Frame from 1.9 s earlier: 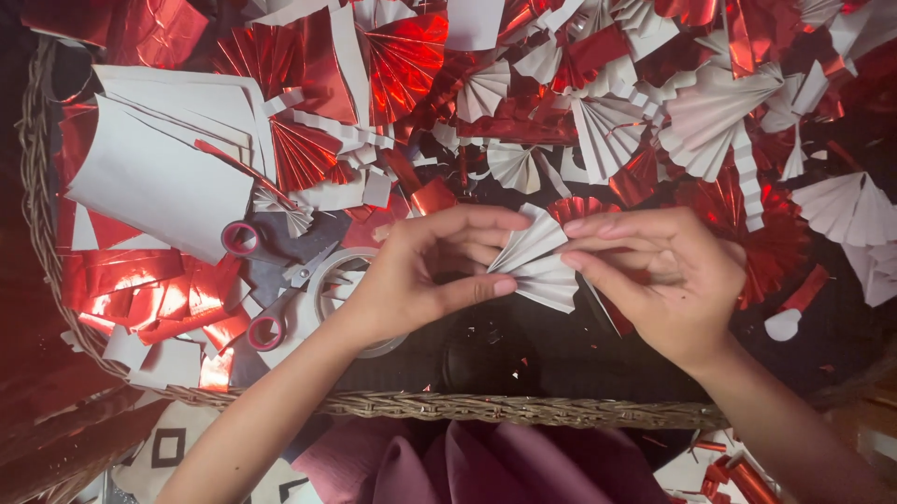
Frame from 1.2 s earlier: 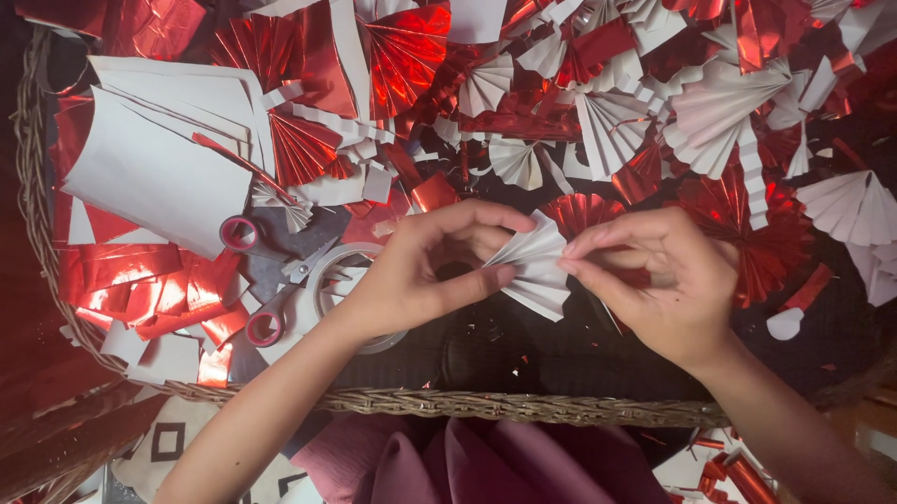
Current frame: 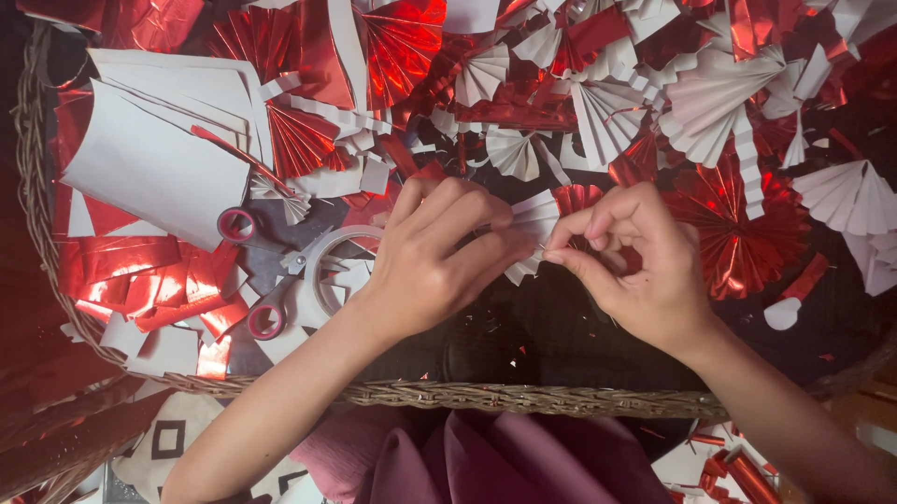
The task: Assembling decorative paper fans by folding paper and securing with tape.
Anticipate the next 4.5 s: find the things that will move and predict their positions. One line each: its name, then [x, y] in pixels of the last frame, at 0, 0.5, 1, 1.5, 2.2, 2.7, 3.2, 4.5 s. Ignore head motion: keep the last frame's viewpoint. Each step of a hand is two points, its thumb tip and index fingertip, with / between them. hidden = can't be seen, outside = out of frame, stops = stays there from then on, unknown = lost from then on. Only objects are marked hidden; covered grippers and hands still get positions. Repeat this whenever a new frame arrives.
small white pleated paper fan: [530, 238] [518, 243] [515, 247] [507, 250] [494, 272] [493, 271] [493, 271] [478, 287]
left hand: [532, 238]/[519, 237] [504, 216]/[491, 240] [496, 212]/[484, 248] [506, 236]/[477, 227] [489, 282]/[493, 242] [485, 265]/[483, 273] [484, 318]/[482, 244] [483, 304]/[483, 255]
right hand: [553, 253]/[602, 237] [534, 252]/[556, 245] [524, 241]/[536, 249] [528, 241]/[533, 255] [488, 301]/[503, 240] [500, 259]/[511, 277] [495, 306]/[508, 245] [478, 269]/[493, 273]

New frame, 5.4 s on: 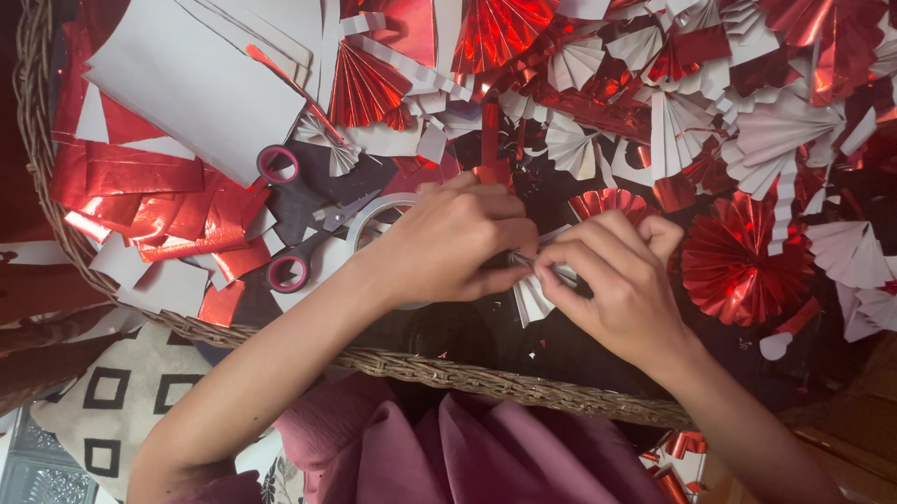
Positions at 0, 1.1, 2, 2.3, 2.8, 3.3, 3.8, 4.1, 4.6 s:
small white pleated paper fan: [534, 284] [541, 275] [545, 261] stops
roll of white tape: [395, 249] [395, 249] [395, 249] [407, 251] [542, 159] [540, 205] [541, 209] [565, 227] [552, 242]
left hand: [529, 271]/[521, 252] [530, 252]/[539, 240] [435, 149]/[463, 155] [450, 321]/[404, 285] [541, 242]/[529, 235] [515, 213]/[524, 162] [491, 200]/[498, 167] [508, 207]/[523, 180] [506, 210]/[512, 194]
right hand: [536, 258]/[549, 268] [540, 251]/[555, 259] [548, 251]/[554, 242] [553, 243]/[555, 243] [580, 207]/[697, 83] [602, 237]/[633, 235] [592, 233]/[634, 228] [599, 253]/[646, 250] [567, 274]/[624, 276]

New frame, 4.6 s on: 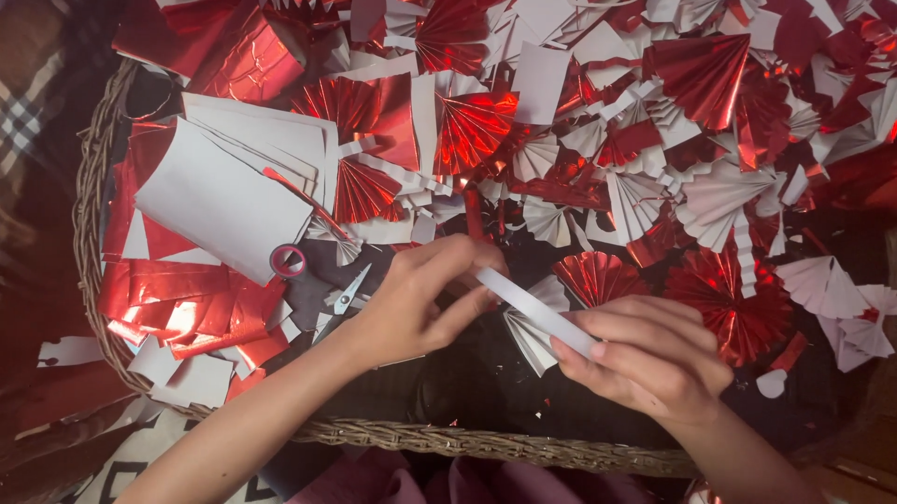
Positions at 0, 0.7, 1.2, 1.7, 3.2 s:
roll of white tape: [537, 312] [534, 318] [532, 328] [528, 329] [531, 316]
left hand: [492, 289]/[496, 276] [492, 308]/[493, 297] [501, 316]/[505, 311] [503, 333]/[507, 315] [490, 295]/[508, 295]
right hand: [551, 343]/[597, 344] [550, 346]/[592, 345] [551, 352]/[599, 349] [573, 324]/[590, 335] [551, 342]/[591, 349]

